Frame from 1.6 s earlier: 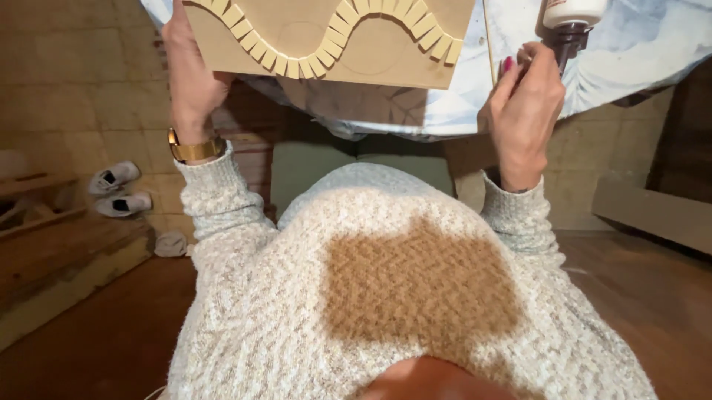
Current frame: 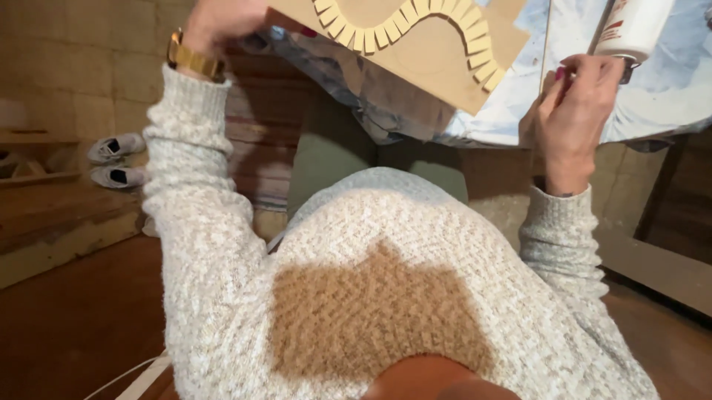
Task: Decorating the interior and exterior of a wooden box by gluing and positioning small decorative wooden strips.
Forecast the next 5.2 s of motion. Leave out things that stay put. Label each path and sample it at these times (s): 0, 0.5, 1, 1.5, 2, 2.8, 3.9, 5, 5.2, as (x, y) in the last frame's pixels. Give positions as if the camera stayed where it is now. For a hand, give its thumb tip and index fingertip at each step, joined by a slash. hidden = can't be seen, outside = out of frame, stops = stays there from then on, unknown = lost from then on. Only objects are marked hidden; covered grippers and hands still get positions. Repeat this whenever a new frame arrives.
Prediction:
thin wooden skewer: (547, 39) (547, 39) (568, 38) (533, 54) (529, 109) (496, 103) (490, 64) (476, 207) (471, 167)
right hand: (567, 85)/(569, 74) (524, 112)/(545, 105) (551, 100)/(564, 88) (531, 109)/(543, 110) (550, 110)/(548, 103) (543, 165)/(543, 129) (524, 90)/(514, 79) (524, 226)/(501, 222) (461, 174)/(454, 141)

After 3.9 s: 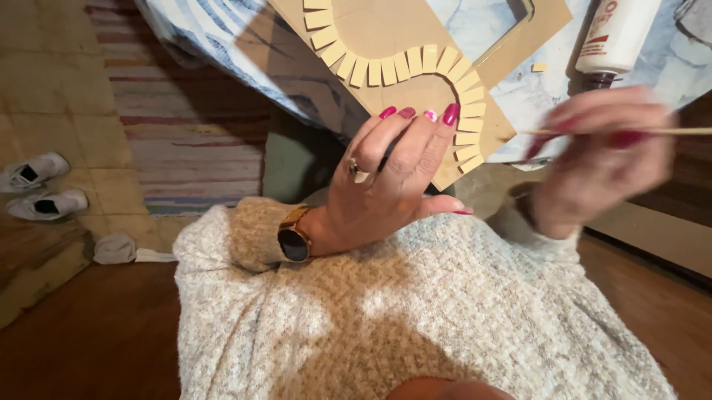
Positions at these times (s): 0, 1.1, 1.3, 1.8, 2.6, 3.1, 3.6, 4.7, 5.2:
thin wooden skewer: (629, 131) outside outside (664, 179) (652, 105) (650, 116) (650, 110) (625, 90) (623, 88)
left hand: (469, 210)/(446, 119) (462, 224)/(436, 196) (521, 201)/(504, 177) (468, 209)/(444, 95) (466, 180)/(439, 83) (459, 176)/(442, 86) (461, 175)/(444, 86) (461, 181)/(453, 92) (458, 179)/(453, 91)
right hand: (625, 129)/(598, 109) (651, 287)/(610, 275) (568, 233)/(562, 201) (562, 112)/(554, 105) (570, 90)/(550, 76) (561, 91)/(537, 79) (563, 88)/(541, 79) (563, 61)/(533, 63) (562, 65)/(538, 61)

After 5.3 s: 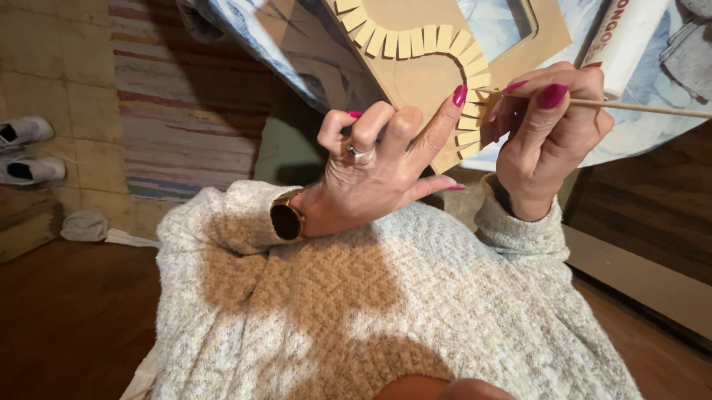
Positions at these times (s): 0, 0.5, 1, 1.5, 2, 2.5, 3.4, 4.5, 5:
thin wooden skewer: (601, 103) (600, 103) (601, 106) (602, 110) (610, 113) (614, 123) (601, 135) stops
right hand: (549, 94)/(528, 89) (548, 94)/(527, 90) (551, 94)/(530, 90) (559, 95)/(532, 93) (562, 94)/(536, 93) (580, 111)/(548, 101) (557, 117)/(525, 110) stops

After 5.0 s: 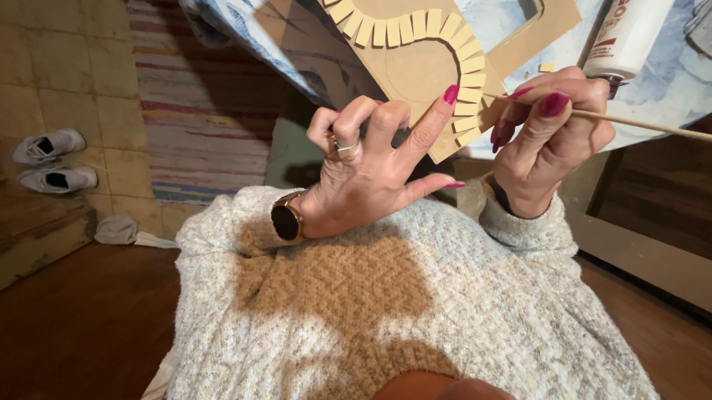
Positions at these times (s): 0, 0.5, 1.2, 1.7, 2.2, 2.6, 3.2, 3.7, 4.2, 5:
thin wooden skewer: (603, 117) (602, 121) (601, 120) (606, 124) (605, 127) (602, 129) (593, 143) (607, 134) stops
left hand: (453, 187)/(443, 106) (454, 187)/(444, 106) (454, 189)/(446, 109) (450, 190)/(445, 119) (452, 191)/(446, 118) (451, 191)/(444, 121) (451, 193)/(449, 120) (448, 190)/(449, 124) (450, 191)/(449, 125) (460, 204)/(459, 143)
right hand: (557, 100)/(530, 93) (556, 109)/(531, 94) (549, 104)/(524, 96) (559, 114)/(529, 102) (551, 114)/(523, 105) (549, 117)/(522, 106) (536, 128)/(516, 110) (562, 123)/(535, 108) (553, 123)/(530, 108) (558, 131)/(540, 116)

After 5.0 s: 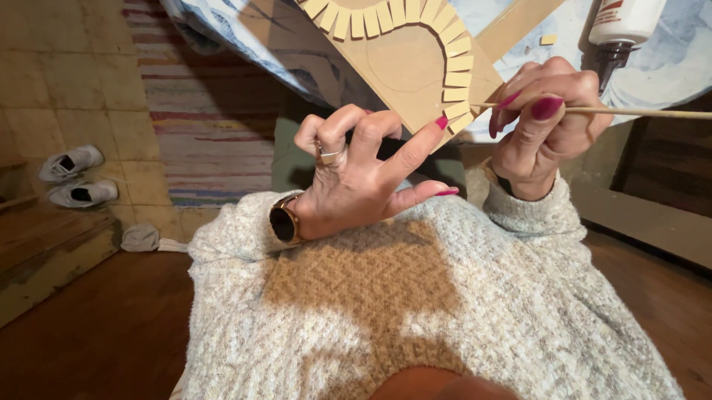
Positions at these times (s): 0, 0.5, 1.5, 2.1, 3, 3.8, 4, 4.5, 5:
thin wooden skewer: (596, 110) (594, 112) (589, 124) (586, 134) (596, 98) (594, 102) stops
right hand: (544, 107)/(527, 92) (540, 110)/(523, 96) (531, 120)/(521, 99) (528, 121)/(515, 106) (552, 100)/(530, 91) (550, 104)/(533, 95) stops

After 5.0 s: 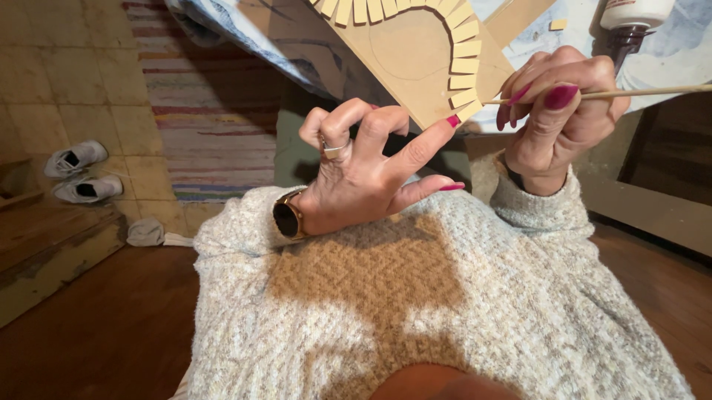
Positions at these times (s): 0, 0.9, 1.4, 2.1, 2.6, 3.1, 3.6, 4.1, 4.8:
thin wooden skewer: (605, 94) (607, 98) (609, 95) (600, 118) (602, 124) (672, 91) (598, 123) (609, 125) outside
left hand: (450, 186)/(452, 128) (451, 188)/(453, 130) (453, 188)/(453, 129) (452, 188)/(455, 130) (449, 190)/(450, 132) (404, 177)/(430, 190) (415, 241)/(408, 162) (444, 186)/(424, 81) (426, 155)/(388, 158)
right hand: (561, 95)/(540, 86) (559, 98)/(559, 90) (562, 98)/(546, 87) (544, 114)/(531, 98) (523, 107)/(519, 99) (678, 97)/(643, 109) (638, 127)/(584, 145) (641, 118)/(602, 126) outside

